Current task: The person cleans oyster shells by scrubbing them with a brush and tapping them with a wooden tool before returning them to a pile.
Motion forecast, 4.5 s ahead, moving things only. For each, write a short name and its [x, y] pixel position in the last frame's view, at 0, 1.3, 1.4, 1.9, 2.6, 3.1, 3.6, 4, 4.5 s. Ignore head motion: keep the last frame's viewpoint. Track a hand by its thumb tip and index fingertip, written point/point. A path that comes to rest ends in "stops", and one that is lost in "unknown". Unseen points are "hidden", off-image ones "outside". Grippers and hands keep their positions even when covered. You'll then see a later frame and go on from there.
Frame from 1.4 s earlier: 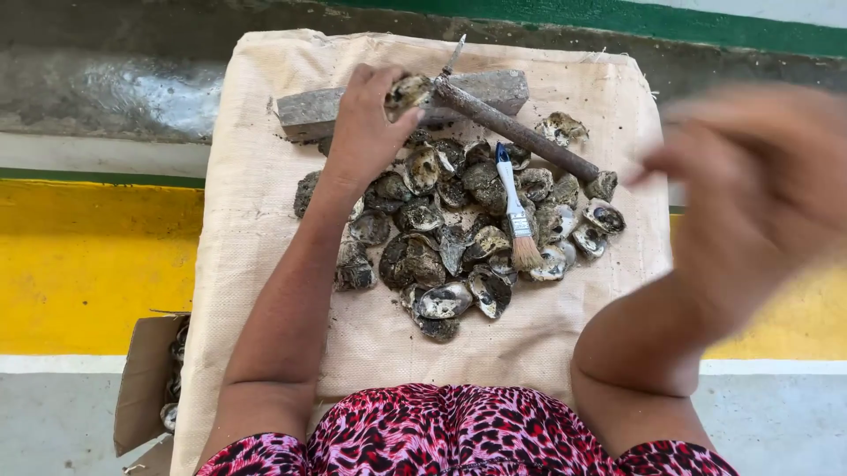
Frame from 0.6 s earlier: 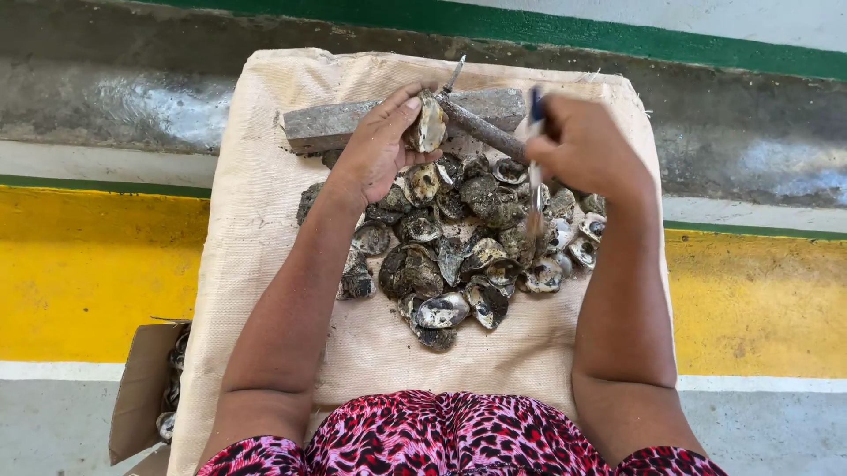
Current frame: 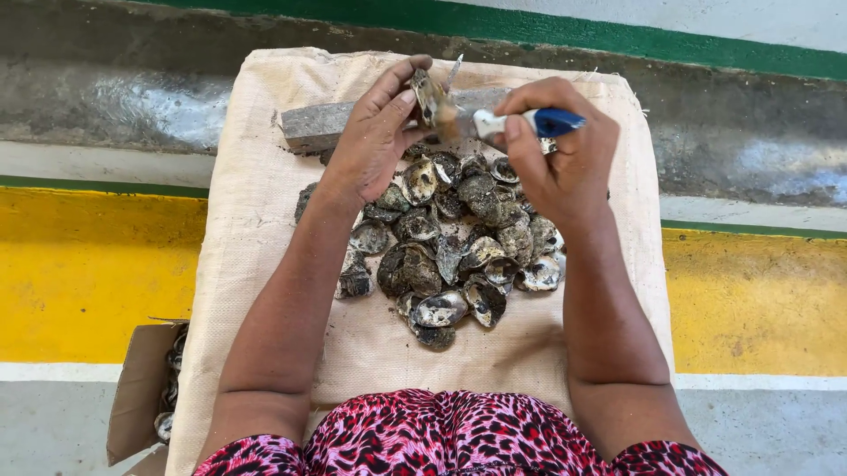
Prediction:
paintbrush with blue and white handle: [500, 126] [515, 105] [527, 90] [521, 128] [515, 130] [500, 125] [511, 137] [516, 127] [539, 118]
elongated oyster shell: [425, 99] [441, 88] [445, 99] [440, 102] [436, 99] [439, 100] [437, 100] [444, 103] [424, 95]
left hand: [411, 94]/[426, 63] [434, 105]/[434, 58] [436, 110]/[436, 57] [425, 99]/[437, 62] [418, 96]/[432, 59] [422, 97]/[434, 59] [421, 96]/[431, 58] [426, 98]/[440, 62] [412, 94]/[418, 56]
right hand: [518, 104]/[508, 102] [534, 101]/[524, 100] [539, 95]/[530, 93] [536, 111]/[526, 111] [520, 117]/[509, 123] [516, 118]/[505, 126] [515, 121]/[512, 135] [522, 112]/[513, 124] [534, 97]/[526, 109]

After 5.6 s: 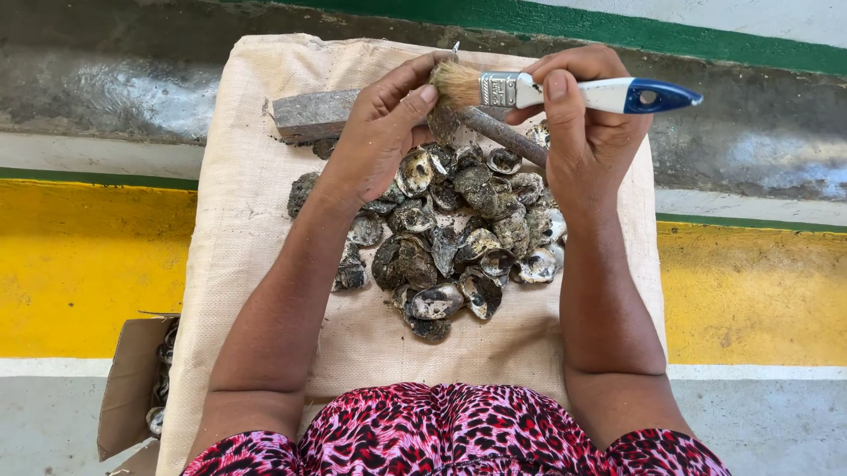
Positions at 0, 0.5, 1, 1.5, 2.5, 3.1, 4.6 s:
paintbrush with blue and white handle: [540, 90] [561, 92] [527, 113] [534, 108] [519, 117] [527, 96] [503, 209]
elongated oyster shell: [442, 106] [426, 99] [423, 97] [420, 97] [410, 95] [427, 111] hidden
left hand: [425, 90]/[448, 65] [414, 77]/[437, 55] [411, 72]/[435, 45] [407, 72]/[434, 45] [395, 71]/[415, 45] [420, 79]/[439, 74] [454, 132]/[470, 96]
right hand: [566, 75]/[545, 76] [579, 69]/[555, 77] [549, 83]/[530, 98] [543, 79]/[524, 97] [516, 95]/[504, 112] [536, 79]/[525, 85] [477, 180]/[500, 160]

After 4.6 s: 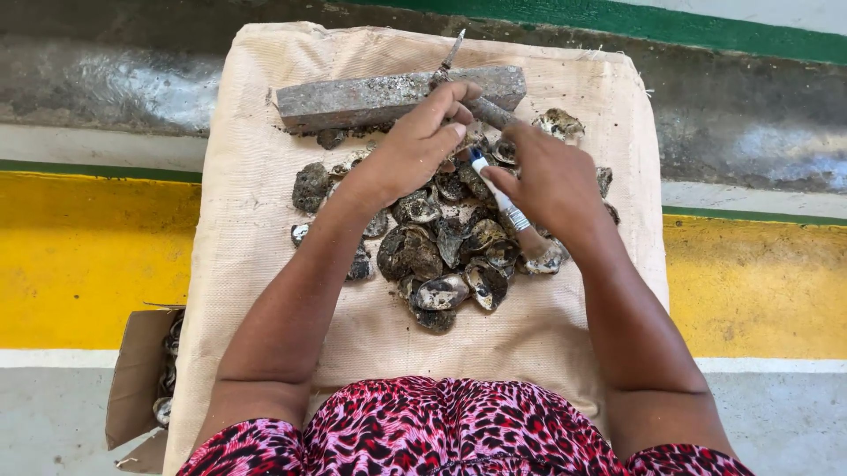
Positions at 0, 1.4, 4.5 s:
left hand: [459, 128]/[475, 91] [447, 155]/[444, 155] [439, 155]/[427, 149]
right hand: [482, 175]/[505, 156] [654, 291]/[660, 288] unknown

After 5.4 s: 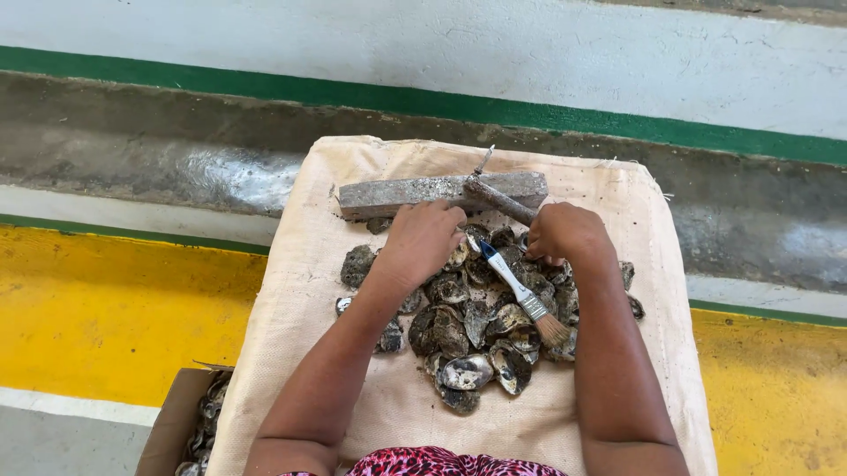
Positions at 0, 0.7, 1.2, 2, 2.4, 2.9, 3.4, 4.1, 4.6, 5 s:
wooden-handled pick hammer: [519, 212] [519, 212] [519, 212] [531, 197] [535, 191] [527, 197] stops
small round oyster shell: [527, 242] [468, 191] [467, 182] [422, 180] [434, 184] stops
left hand: [464, 239]/[456, 225] [486, 214]/[475, 175] [475, 206]/[467, 162] [433, 193]/[415, 162] [441, 200]/[430, 164] stops
right hand: [533, 255]/[535, 250] [495, 202]/[490, 201] [475, 201]/[467, 190] [528, 217]/[527, 210] [527, 179]/[530, 200] [523, 168]/[532, 209] stops

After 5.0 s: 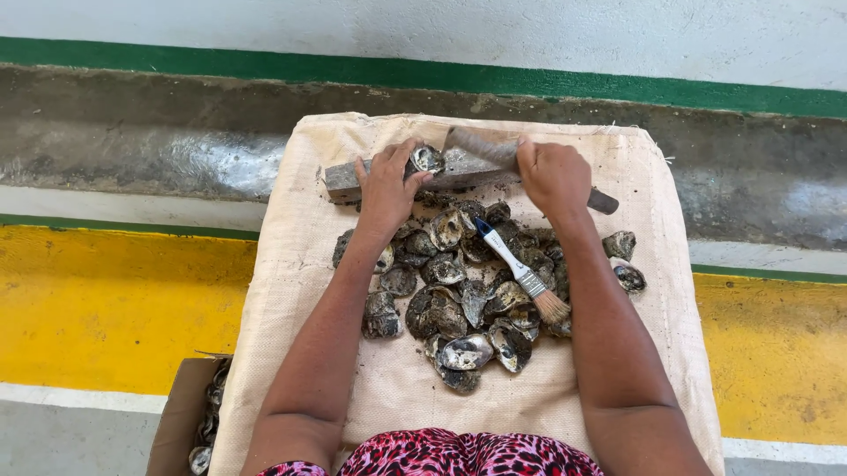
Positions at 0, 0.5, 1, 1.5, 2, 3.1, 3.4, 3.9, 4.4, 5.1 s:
paintbrush with blue and white handle: [520, 271] [520, 271] [520, 271] [520, 271] [520, 271] [520, 271] [522, 264] [547, 224] [575, 193] [573, 197]
wooden-handled pick hammer: [527, 167] [529, 162] [535, 162] [530, 170] [531, 172] [539, 185] [536, 193] stops
small round oyster shell: [426, 160] [428, 160] [428, 158] [428, 157] [433, 158] [441, 159] [457, 149] [455, 149] [466, 155] [475, 164]
left hand: [433, 178]/[420, 139] [433, 176]/[418, 137] [434, 177]/[418, 137] [435, 177]/[421, 136] [440, 179]/[429, 137] [455, 184]/[452, 144] [457, 168]/[454, 129] [467, 181]/[450, 127] [457, 183]/[462, 133] [473, 195]/[471, 148]
right hand: [523, 138]/[529, 180] [530, 137]/[527, 175] [529, 137]/[532, 177] [527, 138]/[528, 177] [522, 143]/[530, 184] [516, 200]/[533, 193] [500, 266]/[526, 253] [538, 227]/[549, 227] [605, 197]/[633, 176] [585, 197]/[611, 179]

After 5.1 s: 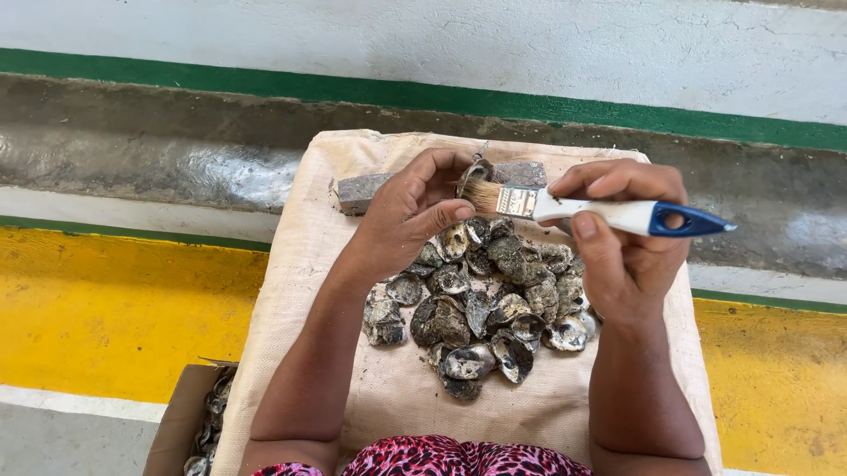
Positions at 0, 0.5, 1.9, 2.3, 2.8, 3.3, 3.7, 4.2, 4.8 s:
paintbrush with blue and white handle: [566, 209] [579, 219] [584, 227] [566, 248] [570, 233] [591, 227] [599, 226] [567, 224] [611, 217]
small round oyster shell: [475, 178] [476, 182] [474, 189] [482, 200] [482, 202] [477, 208] [478, 206] [486, 202] [485, 181]
left hand: [474, 207]/[472, 165] [470, 202]/[478, 158] [463, 193]/[484, 158] [460, 190]/[492, 174] [468, 191]/[499, 175] [454, 177]/[498, 180] [461, 181]/[498, 178] [478, 194]/[499, 179] [462, 183]/[485, 162]
right hand: [577, 207]/[600, 190] [585, 224]/[587, 204] [580, 212]/[575, 212] [571, 241]/[572, 229] [557, 233]/[557, 225] [560, 233]/[560, 223] [570, 222]/[571, 215] [567, 215]/[564, 212] [600, 210]/[599, 202]

